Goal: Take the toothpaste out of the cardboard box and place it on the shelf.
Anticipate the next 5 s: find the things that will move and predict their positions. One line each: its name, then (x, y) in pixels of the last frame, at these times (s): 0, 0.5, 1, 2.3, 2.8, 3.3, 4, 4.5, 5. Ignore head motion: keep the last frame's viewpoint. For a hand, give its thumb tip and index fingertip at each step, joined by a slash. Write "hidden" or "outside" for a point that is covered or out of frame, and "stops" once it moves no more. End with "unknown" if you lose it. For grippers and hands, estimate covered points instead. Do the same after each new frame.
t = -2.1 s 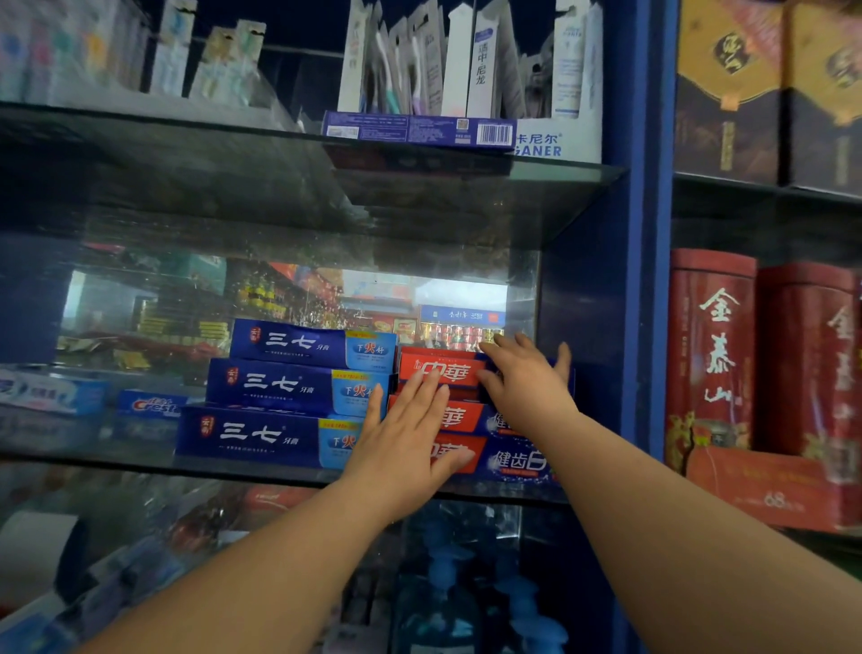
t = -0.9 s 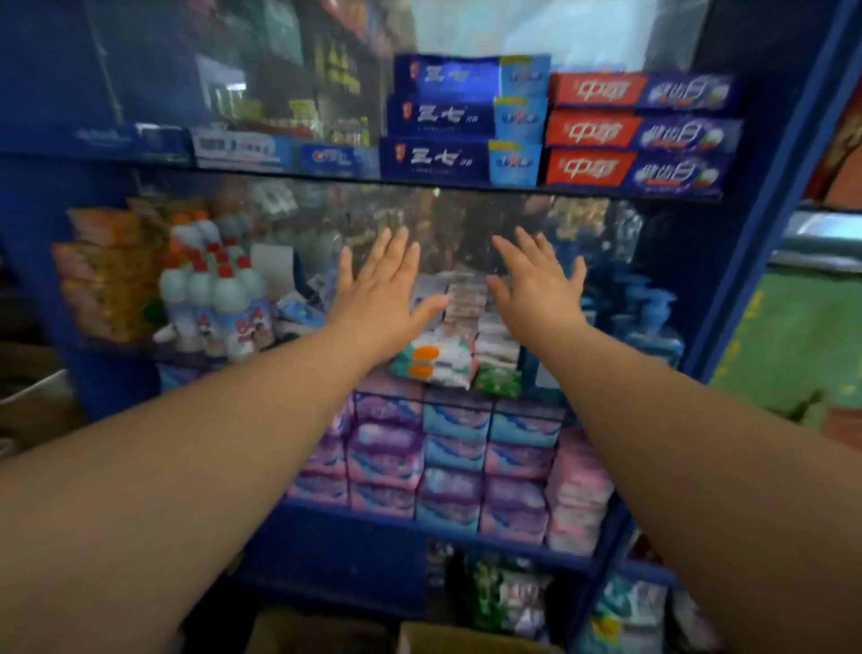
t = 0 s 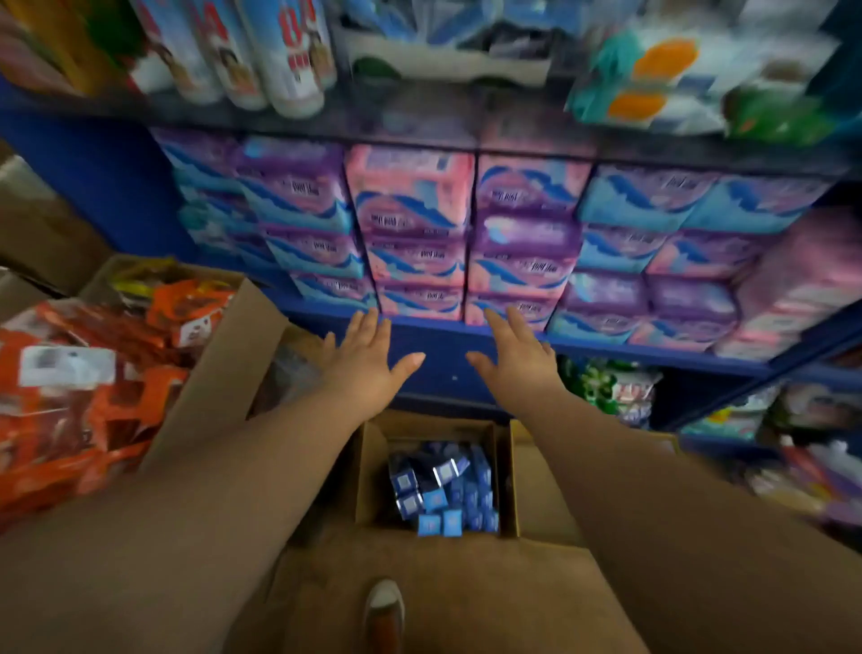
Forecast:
dark blue Yunnan Baiyao toothpaste box: (436, 467) (436, 467) (428, 459) (432, 317) hidden hidden outside outside hidden
dark blue Yunnan Baiyao toothpaste box: (401, 475) (401, 475) (402, 463) (335, 337) hidden hidden hidden hidden hidden
left hand: (416, 355)/(381, 317) (407, 448)/(383, 436) (420, 464)/(408, 476) (349, 315)/(339, 334) unknown
right hand: (468, 357)/(486, 313) (438, 447)/(453, 417) (424, 470)/(442, 452) (462, 306)/(474, 324) unknown

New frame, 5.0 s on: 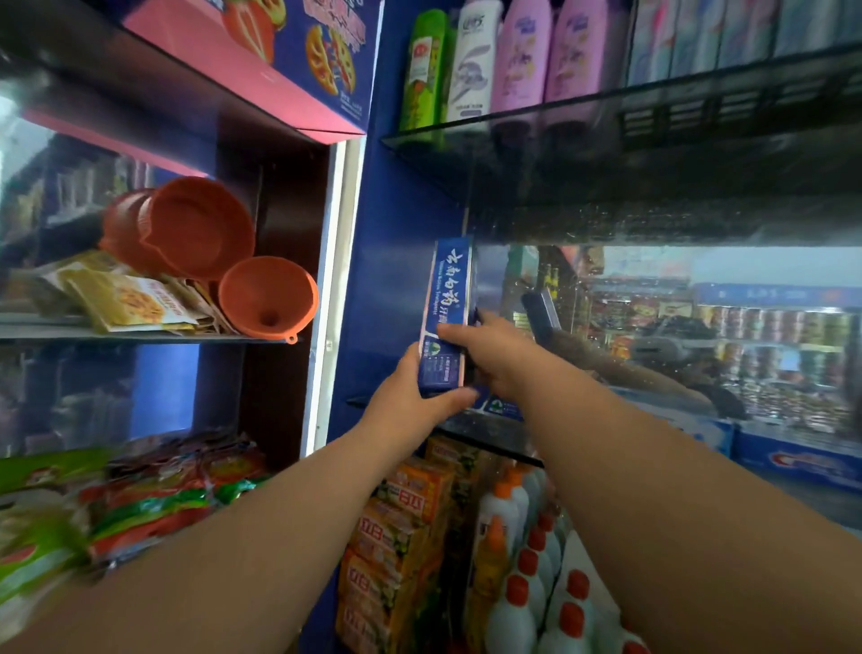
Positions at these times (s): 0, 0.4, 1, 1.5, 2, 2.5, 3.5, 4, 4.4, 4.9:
dark blue Yunnan Baiyao toothpaste box: (446, 316) (457, 378) (460, 395) (456, 393) (456, 394) (466, 398) stops
left hand: (473, 388)/(447, 339) (411, 399)/(383, 350) (433, 383)/(424, 357) (429, 384)/(424, 359) (431, 385)/(428, 359) (498, 526)/(481, 470) unknown
right hand: (435, 329)/(443, 318) (470, 384)/(468, 346) (483, 397)/(537, 375) (489, 392)/(548, 356) (486, 387)/(553, 351) (592, 564)/(601, 487) unknown

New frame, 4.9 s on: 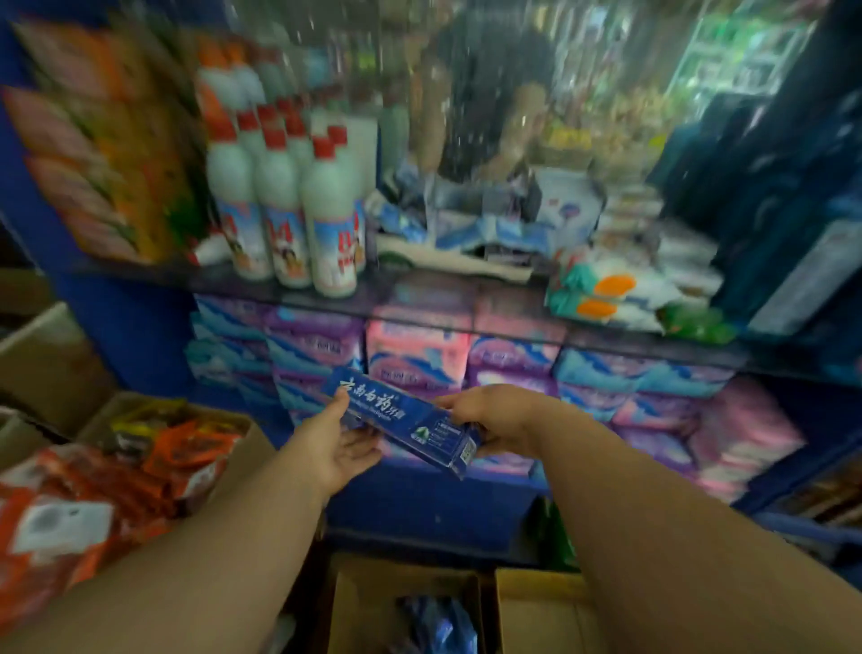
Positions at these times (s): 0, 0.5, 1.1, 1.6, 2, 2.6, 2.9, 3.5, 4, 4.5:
dark blue Yunnan Baiyao toothpaste box: (404, 419) (279, 96) outside outside outside outside outside outside outside outside
left hand: (350, 390)/(364, 409) (187, 65)/(192, 74) outside outside outside outside outside outside outside (396, 356)/(382, 307)
right hand: (458, 422)/(430, 416) (373, 59)/(401, 45) outside outside outside outside outside outside outside (477, 331)/(502, 292)

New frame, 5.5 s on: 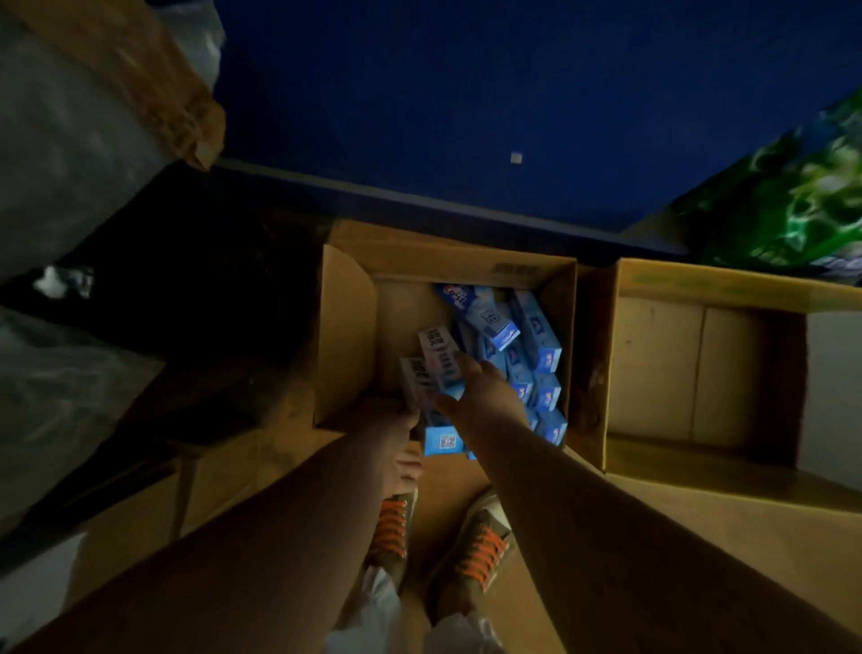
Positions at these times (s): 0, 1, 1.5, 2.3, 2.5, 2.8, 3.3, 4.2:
white and blue Lengsuanling toothpaste box: (443, 360) (596, 197) hidden hidden hidden hidden hidden hidden
white and blue Lengsuanling toothpaste box: (428, 407) (389, 330) hidden hidden hidden hidden hidden hidden
left hand: (427, 410)/(420, 438) (395, 344)/(397, 346) unknown
right hand: (431, 391)/(459, 350) (616, 284)/(654, 175) unknown

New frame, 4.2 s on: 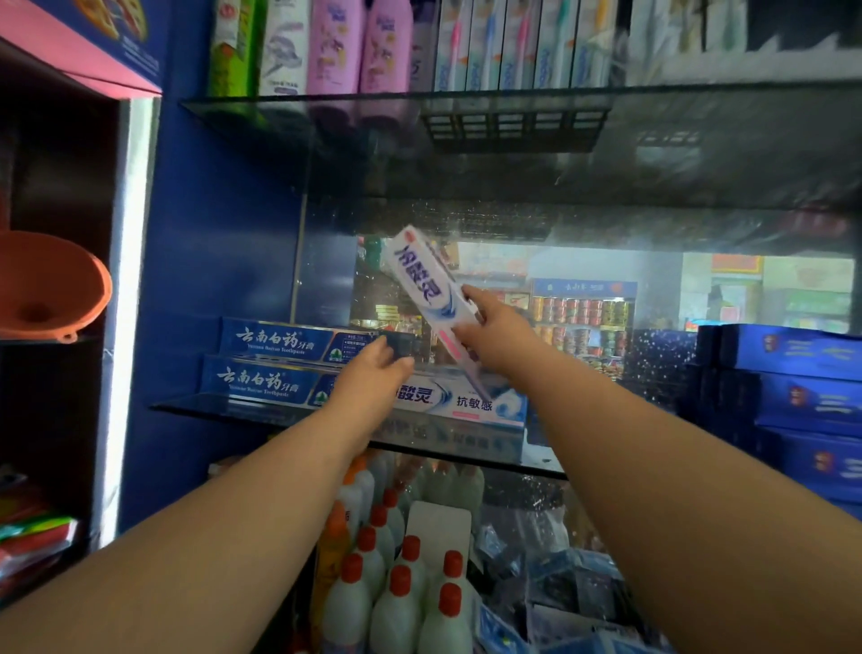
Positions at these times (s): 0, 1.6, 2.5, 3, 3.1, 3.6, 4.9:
white and blue Lengsuanling toothpaste box: (442, 305) (453, 403) stops
left hand: (405, 360)/(392, 336) (435, 407)/(420, 363) outside/(509, 586) outside outside unknown
right hand: (457, 333)/(454, 297) (507, 389)/(529, 384) outside/(598, 590) outside outside unknown

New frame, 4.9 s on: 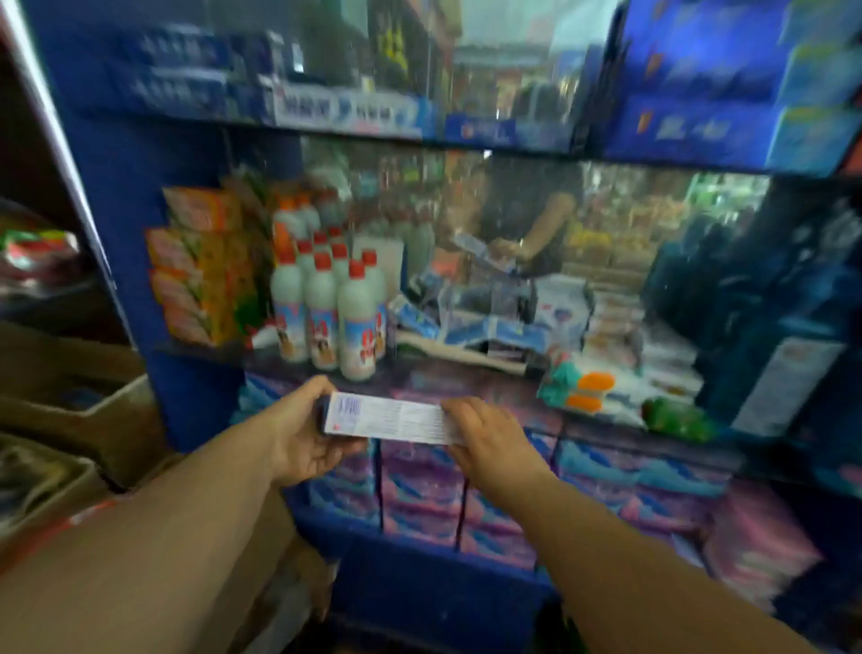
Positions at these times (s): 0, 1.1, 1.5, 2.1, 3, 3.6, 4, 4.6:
white and blue Lengsuanling toothpaste box: (393, 419) outside outside (343, 14) (330, 55) (328, 52) (326, 49) (311, 38)
left hand: (344, 395)/(369, 412) outside/(304, 36) (263, 31)/(285, 56) (325, 79)/(323, 65) (330, 89)/(324, 73) (332, 93)/(327, 74) (332, 94)/(326, 73) (320, 76)/(319, 53)
right hand: (451, 451)/(448, 414) outside outside (361, 30)/(369, 1) (355, 56)/(361, 45) (413, 66)/(450, 83) (408, 71)/(424, 86) (392, 55)/(430, 47)

